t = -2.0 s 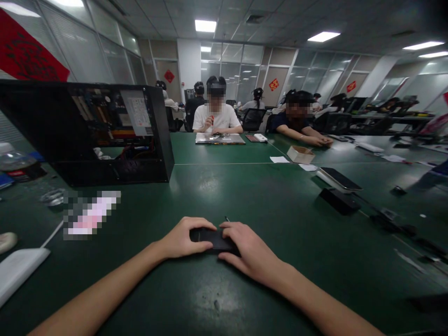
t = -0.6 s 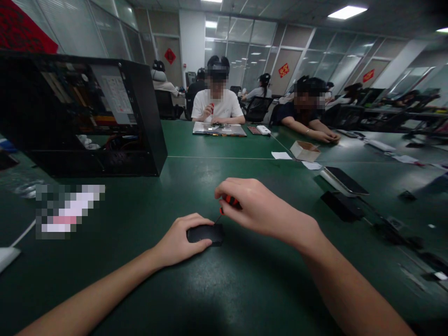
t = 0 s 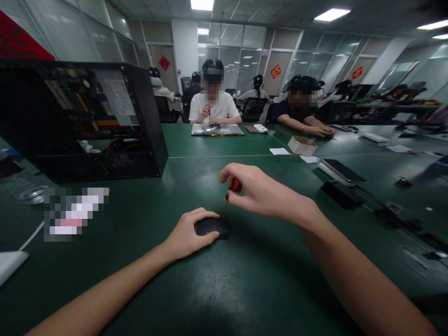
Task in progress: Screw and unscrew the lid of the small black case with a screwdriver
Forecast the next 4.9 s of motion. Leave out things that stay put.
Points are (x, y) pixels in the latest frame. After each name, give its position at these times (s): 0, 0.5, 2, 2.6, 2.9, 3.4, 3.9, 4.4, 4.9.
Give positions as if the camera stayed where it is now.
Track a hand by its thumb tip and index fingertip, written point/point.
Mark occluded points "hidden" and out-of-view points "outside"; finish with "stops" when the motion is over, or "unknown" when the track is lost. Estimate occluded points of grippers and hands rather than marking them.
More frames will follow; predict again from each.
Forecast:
orange and black screwdriver: (230, 192) (227, 203) (219, 207) (225, 216) (224, 216) (252, 220) (268, 213) (266, 217) (257, 222)
right hand: (228, 194)/(221, 186) (222, 202)/(216, 203) (212, 211)/(207, 214) (229, 216)/(218, 220) (227, 214)/(216, 219) (255, 222)/(257, 229) (267, 220)/(265, 225) (264, 223)/(262, 229) (247, 228)/(260, 226)

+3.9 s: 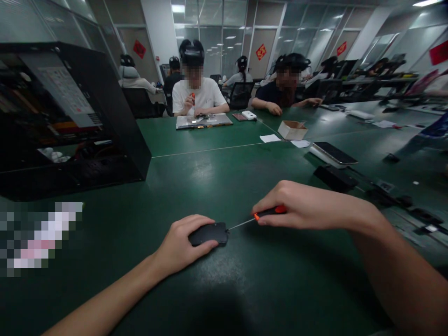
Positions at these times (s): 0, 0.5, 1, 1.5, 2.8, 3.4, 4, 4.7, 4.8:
orange and black screwdriver: (259, 216) (258, 219) (250, 221) (241, 227) (222, 226) (223, 227) (218, 234) (222, 224) (223, 222)
flat black case lid: (209, 233) (208, 233) (205, 237) (204, 239) (205, 239) (206, 243) (208, 247) stops
black case base with green circuit board: (216, 245) (215, 244) (210, 249) (212, 251) (212, 251) hidden hidden (213, 264) (212, 263)
left hand: (215, 241)/(215, 224) (214, 242)/(214, 224) (212, 247)/(211, 228) (214, 252)/(212, 230) (213, 253)/(211, 227) (214, 261)/(213, 232) (214, 266)/(213, 236) stops
right hand: (259, 223)/(257, 227) (256, 225)/(255, 229) (239, 228)/(254, 223) (229, 234)/(246, 225) (231, 229)/(219, 223) (235, 229)/(225, 225) (230, 237)/(217, 230) (225, 237)/(216, 236) (226, 238)/(216, 237)

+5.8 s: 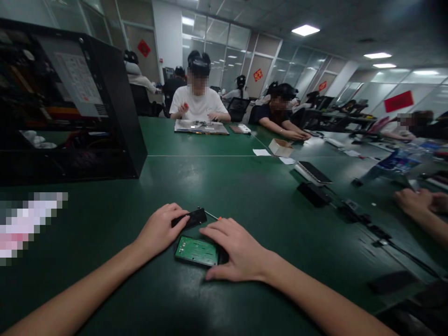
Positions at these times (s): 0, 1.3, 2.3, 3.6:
flat black case lid: (190, 219) (214, 248) (354, 225) hidden
black case base with green circuit board: (199, 251) (346, 229) stops
left hand: (189, 217)/(192, 215) (202, 245)/(206, 247) (202, 247)/(206, 254) (204, 248)/(208, 255)
right hand: (204, 278)/(199, 233) (277, 228)/(267, 211) (345, 220)/(343, 212) (331, 204)/(336, 203)

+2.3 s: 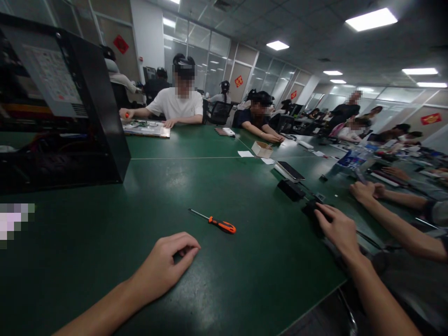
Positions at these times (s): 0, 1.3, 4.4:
flat black case lid: (323, 215) hidden (353, 261)
small black case: (290, 190) (290, 190) (193, 252)
left hand: (197, 248)/(201, 255) (198, 249)/(202, 255) (185, 262)/(191, 238)
right hand: (316, 211)/(315, 204) (305, 198)/(309, 198) unknown

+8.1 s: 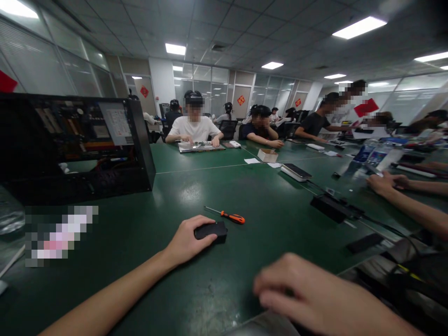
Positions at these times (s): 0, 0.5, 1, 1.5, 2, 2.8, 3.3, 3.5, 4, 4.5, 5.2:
orange and black screwdriver: (225, 215) (216, 214) (228, 191) (222, 202) (227, 203) (223, 201) (222, 199) stops
right hand: (249, 266)/(244, 267) (220, 221)/(216, 215) (224, 185)/(228, 172) (218, 187)/(214, 184) (222, 188)/(217, 184) (220, 195)/(221, 179) (219, 196)/(225, 178) (217, 197)/(221, 177) (217, 200)/(221, 179) (217, 201)/(219, 179) (216, 201)/(222, 173)

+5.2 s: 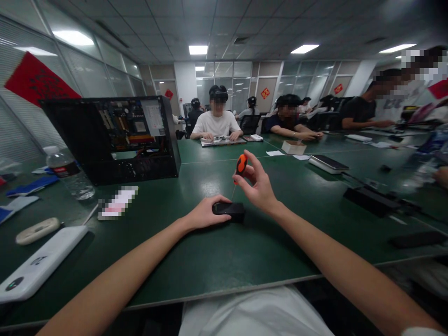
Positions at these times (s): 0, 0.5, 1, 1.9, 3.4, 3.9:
orange and black screwdriver: (238, 175) (230, 179) (230, 183) stops
left hand: (231, 218)/(232, 205) (231, 213)/(232, 205) (229, 210)/(232, 210) (229, 204)/(234, 212) stops
right hand: (235, 178)/(241, 152) (229, 185)/(234, 160) (228, 188)/(232, 163) unknown

